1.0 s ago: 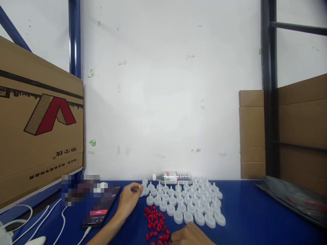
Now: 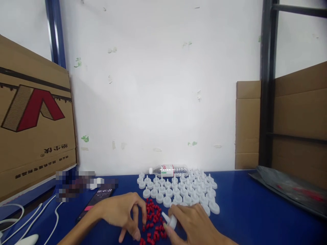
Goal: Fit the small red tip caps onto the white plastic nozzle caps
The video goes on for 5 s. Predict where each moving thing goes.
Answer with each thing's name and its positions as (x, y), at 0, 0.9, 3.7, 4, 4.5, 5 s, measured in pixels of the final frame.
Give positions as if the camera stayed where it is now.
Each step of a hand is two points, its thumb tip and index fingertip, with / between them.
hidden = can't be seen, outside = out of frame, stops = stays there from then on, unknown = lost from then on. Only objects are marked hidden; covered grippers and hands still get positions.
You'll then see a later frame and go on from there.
white plastic nozzle cap: (171, 220) (169, 232) (171, 241) (141, 203) (137, 204) (132, 206)
left hand: (140, 244)/(144, 230) (148, 242)/(144, 232) (156, 243)/outside (137, 196)/(134, 209) (142, 214)/(137, 222) (144, 242)/outside
right hand: (168, 226)/(171, 222) (166, 237)/(171, 233) outside/(168, 233) (175, 218)/(171, 218) (173, 220)/(167, 210) (172, 220)/(167, 209)

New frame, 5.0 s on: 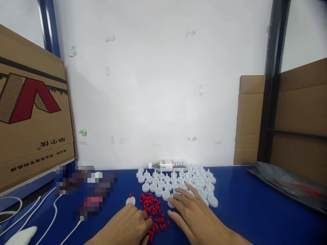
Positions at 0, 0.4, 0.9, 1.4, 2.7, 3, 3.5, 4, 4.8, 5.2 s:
white plastic nozzle cap: (172, 202) (175, 214) (170, 214) (169, 217) (170, 207) (172, 206) (173, 202) stops
white plastic nozzle cap: (183, 202) (183, 202) (183, 202) (183, 202) (183, 202) (183, 202) (183, 202) (183, 202) (171, 216) (171, 221)
small red tip cap: hidden hidden (159, 211) (160, 213) (170, 197) (172, 199) (174, 196) stops
left hand: (143, 235)/(144, 238) (150, 214)/(151, 221) (156, 213)/(161, 213) (158, 216)/(162, 214) (146, 220)/(136, 227) (143, 223)/(137, 232) (146, 213)/(139, 226) (153, 213)/(152, 216) (158, 215)/(158, 219) (161, 223)/(161, 223)
right hand: (171, 213)/(166, 203) (170, 220)/(170, 214) (170, 219)/(168, 219) (172, 224)/(168, 219) (174, 212)/(168, 212) (174, 211)/(172, 214) (183, 201)/(181, 202) (183, 206)/(181, 204) (168, 226)/(164, 222) (168, 229)/(165, 226)

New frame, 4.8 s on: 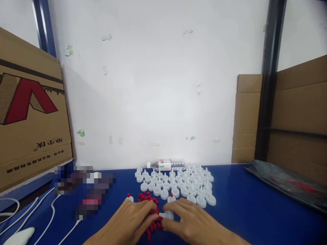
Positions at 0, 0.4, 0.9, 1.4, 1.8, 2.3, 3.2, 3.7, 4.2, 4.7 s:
white plastic nozzle cap: (168, 215) (167, 220) (169, 222) (170, 225) (146, 208) (126, 194) stops
white plastic nozzle cap: (192, 199) (192, 199) (192, 199) (192, 199) hidden hidden (177, 211) (170, 214) (168, 217) (169, 219)
small red tip cap: (156, 212) (158, 217) (159, 221) (145, 195) (138, 181) (133, 184) (125, 188) stops
left hand: (155, 214)/(156, 218) (159, 222)/(159, 222) (160, 225)/(158, 238) (159, 227)/(158, 236) (138, 183)/(142, 181) (125, 183)/(130, 188) (141, 221)/(140, 229) (148, 211)/(144, 221) (149, 211)/(156, 212) (150, 216)/(157, 222)
right hand: (166, 225)/(162, 221) (165, 228)/(163, 224) (169, 231)/(174, 234) unknown

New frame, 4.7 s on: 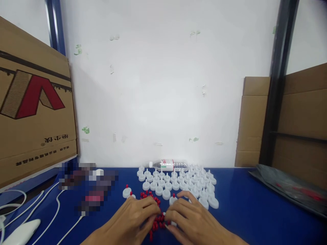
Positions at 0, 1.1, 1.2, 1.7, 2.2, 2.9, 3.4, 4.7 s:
white plastic nozzle cap: (171, 218) (170, 222) (170, 222) (166, 220) (170, 214) (169, 223) hidden (177, 193)
small red tip cap: hidden hidden hidden hidden (161, 214) hidden hidden (177, 187)
left hand: (152, 215)/(159, 221) (146, 227)/(147, 231) (148, 227)/(149, 231) (152, 224)/(156, 230) (156, 215)/(161, 220) (152, 227)/(163, 236) (154, 218)/(154, 224) (161, 236)/(168, 240)
right hand: (168, 221)/(165, 220) (166, 227)/(165, 225) (167, 228)/(165, 224) (166, 232)/(164, 226) (173, 228)/(166, 221) (172, 233)/(165, 235) (183, 191)/(174, 186) (186, 197)/(185, 191)

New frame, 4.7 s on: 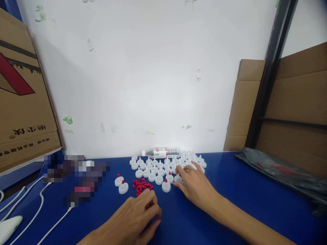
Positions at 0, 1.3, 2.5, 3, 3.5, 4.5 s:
white plastic nozzle cap: (178, 179) (163, 193) (161, 201) (161, 207) (161, 201) (177, 177)
small red tip cap: hidden hidden (152, 202) hidden hidden (176, 171)
left hand: (153, 219)/(160, 221) (151, 200)/(157, 199) (149, 203)/(153, 200) (152, 205)/(149, 213) (151, 198)/(151, 209) (152, 207)/(157, 211)
right hand: (177, 182)/(177, 176) (164, 201)/(158, 189) (161, 206)/(157, 196) (162, 209)/(159, 206) (164, 203)/(156, 199) (178, 171)/(177, 173)

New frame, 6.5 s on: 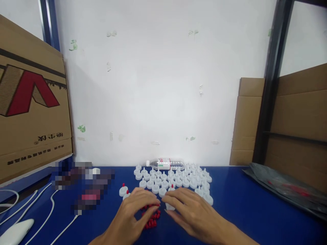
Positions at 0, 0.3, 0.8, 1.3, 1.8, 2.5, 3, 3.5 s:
white plastic nozzle cap: (170, 205) (170, 205) (170, 211) (171, 214) (172, 211) (187, 181) (188, 189) hidden
small red tip cap: hidden hidden (161, 211) (161, 211) (163, 213) (180, 179) (187, 183) hidden
left hand: (158, 205)/(162, 206) (160, 212)/(165, 213) (160, 214)/(162, 213) (158, 210)/(161, 217) (161, 213)/(163, 223) (156, 227)/(157, 219) (156, 221)/(159, 222) (155, 206)/(161, 204)
right hand: (169, 212)/(162, 202) (167, 213)/(160, 199) (166, 221)/(161, 205) (167, 223)/(162, 207) (170, 222)/(162, 215) (184, 181)/(181, 180) (188, 184)/(188, 184) (186, 214)/(187, 202)

